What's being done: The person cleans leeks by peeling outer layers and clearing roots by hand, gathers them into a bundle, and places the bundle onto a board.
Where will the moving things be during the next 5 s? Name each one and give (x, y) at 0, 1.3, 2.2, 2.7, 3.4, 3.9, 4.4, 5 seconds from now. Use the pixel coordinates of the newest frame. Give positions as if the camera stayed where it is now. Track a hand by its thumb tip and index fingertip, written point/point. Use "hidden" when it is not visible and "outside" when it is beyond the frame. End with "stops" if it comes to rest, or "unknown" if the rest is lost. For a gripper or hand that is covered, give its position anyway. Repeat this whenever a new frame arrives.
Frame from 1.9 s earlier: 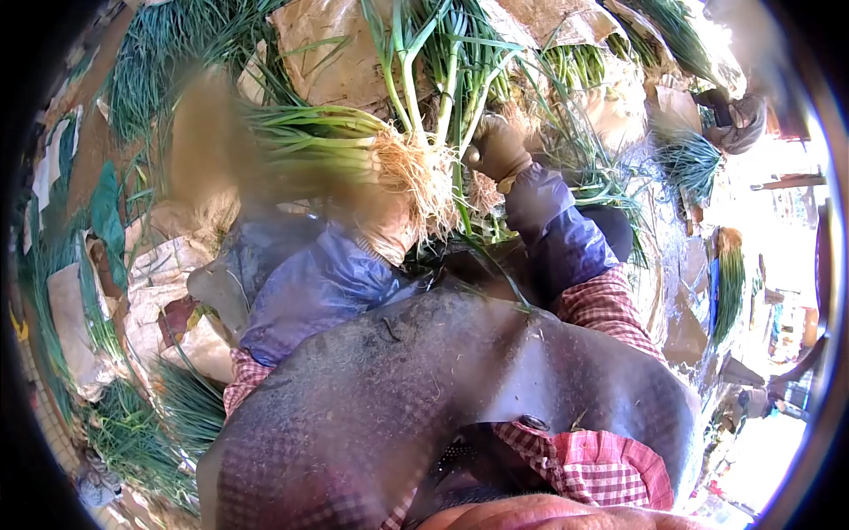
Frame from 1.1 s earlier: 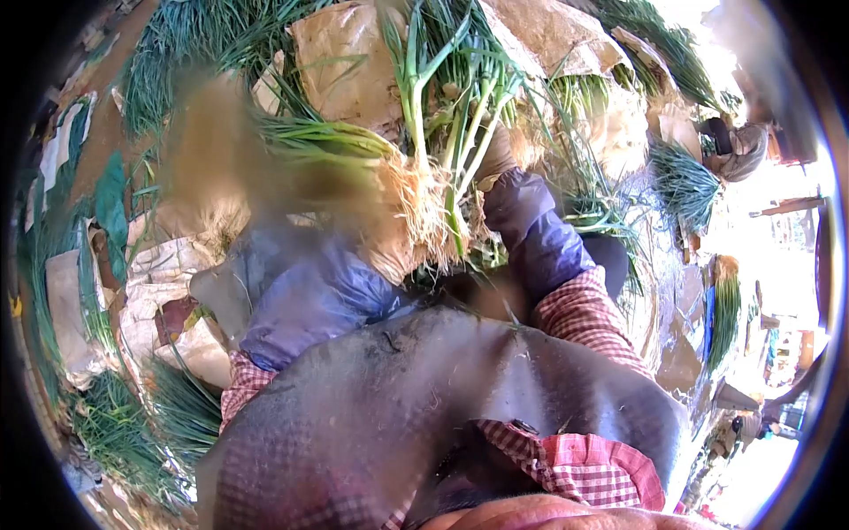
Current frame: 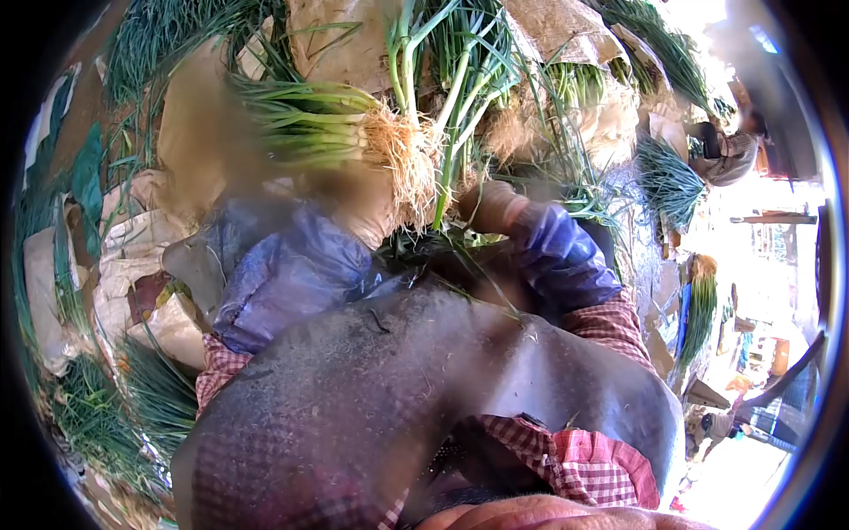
bundle of leeks: (361, 127) (376, 132) (377, 132) (380, 137) (373, 141) (378, 144) (377, 142) (389, 156)
left hand: (393, 151)/(415, 151) (412, 172)/(433, 168) (392, 147)/(419, 151) (401, 148)/(436, 153) (419, 172)/(435, 168) (424, 176)/(444, 174) (422, 180)/(440, 175) (471, 221)/(481, 185)
right hand: (469, 209)/(470, 207) (503, 105)/(501, 79) (513, 173)/(502, 123) (463, 207)/(453, 192) (464, 162)/(453, 164) (451, 156)/(446, 148) (469, 150)/(457, 154) (437, 220)/(444, 179)

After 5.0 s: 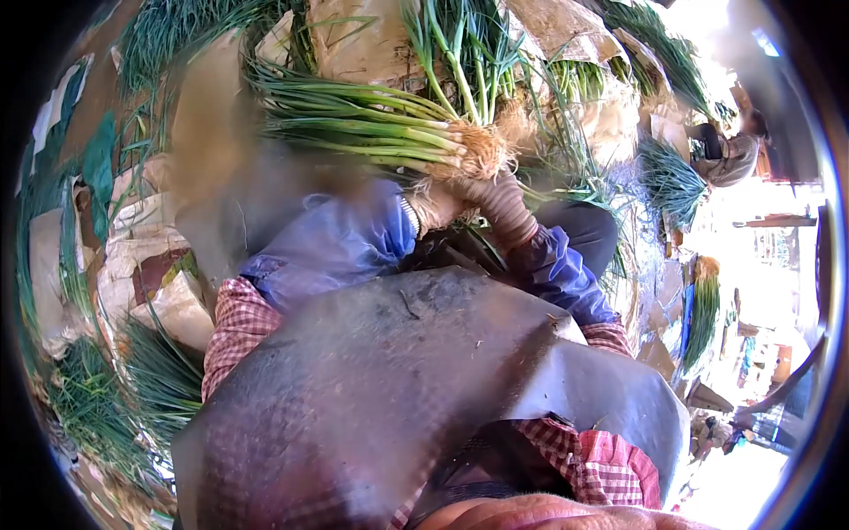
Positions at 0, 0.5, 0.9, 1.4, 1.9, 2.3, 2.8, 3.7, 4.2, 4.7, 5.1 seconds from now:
bundle of leeks: (405, 129) (408, 126) (436, 158) (410, 131) (287, 48) (160, 117) (245, 121) (299, 112) (369, 171) (453, 76) (400, 80)
left hand: (481, 192)/(489, 161) (464, 226)/(465, 167) (415, 160)/(482, 154) (381, 59)/(441, 67) (144, 71)/(209, 28) (77, 104)/(149, 25) (306, 117)/(329, 99) (334, 296)/(377, 238) unknown
right hand: (449, 184)/(455, 151) (501, 170)/(497, 159) (505, 226)/(512, 163) (475, 206)/(494, 81) (539, 191)/(542, 147) (442, 111)/(437, 72) (434, 136)/(364, 7) (435, 44)/(405, 35) unknown

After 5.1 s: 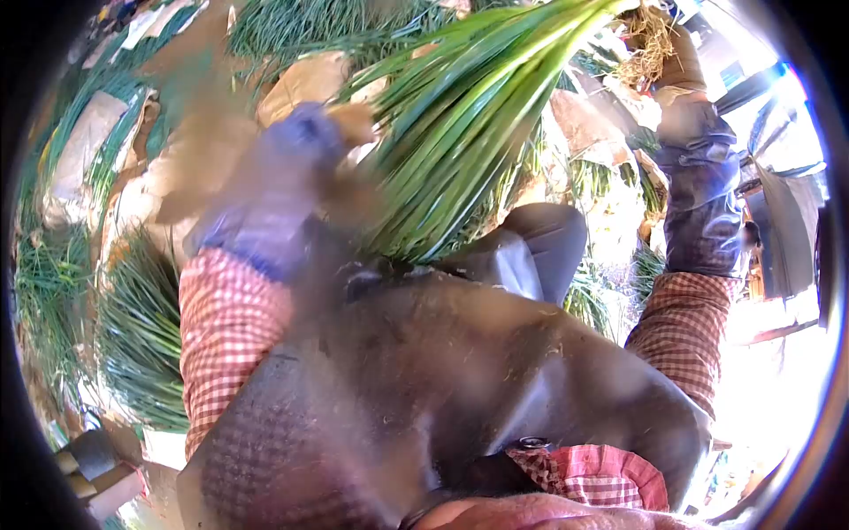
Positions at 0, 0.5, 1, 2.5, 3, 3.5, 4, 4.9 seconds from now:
bundle of leeks: (491, 93) (493, 104) (466, 87) (407, 43) (397, 138) (353, 169) (359, 194) (278, 215)
left hand: (371, 127)/(377, 110) (515, 111)/(534, 88) (417, 72)/(449, 57) (362, 106)/(414, 117) (372, 135)/(413, 126) (306, 158)/(361, 147) (285, 257)/(351, 241) (237, 284)/(298, 258)
right hand: (650, 26)/(639, 17) (579, 29)/(570, 25) (581, 30)/(566, 25) (507, 39)/(485, 36) (405, 211)/(443, 137) (422, 241)/(407, 217) (400, 155)/(397, 140) (627, 156)/(627, 156)

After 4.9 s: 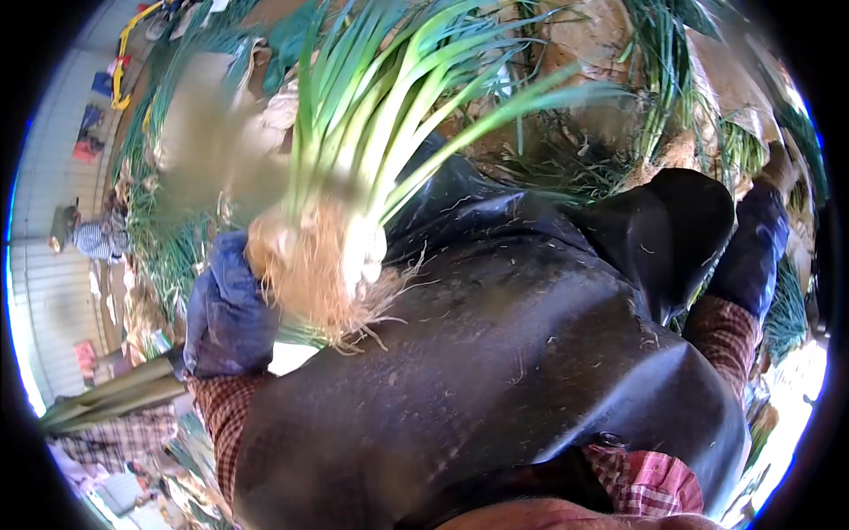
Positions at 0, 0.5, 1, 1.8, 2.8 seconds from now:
bundle of leeks: (356, 166) (415, 152) (401, 152) (350, 165) (242, 268)
left hand: (305, 242)/(384, 208) (359, 198)/(450, 169) (383, 151)/(431, 138) (312, 220)/(354, 194) (286, 311)/(285, 298)
right hand: (778, 136)/(778, 135) (500, 134)/(486, 155) (538, 142)/(518, 146) (513, 115)/(507, 139) (520, 118)/(513, 124)

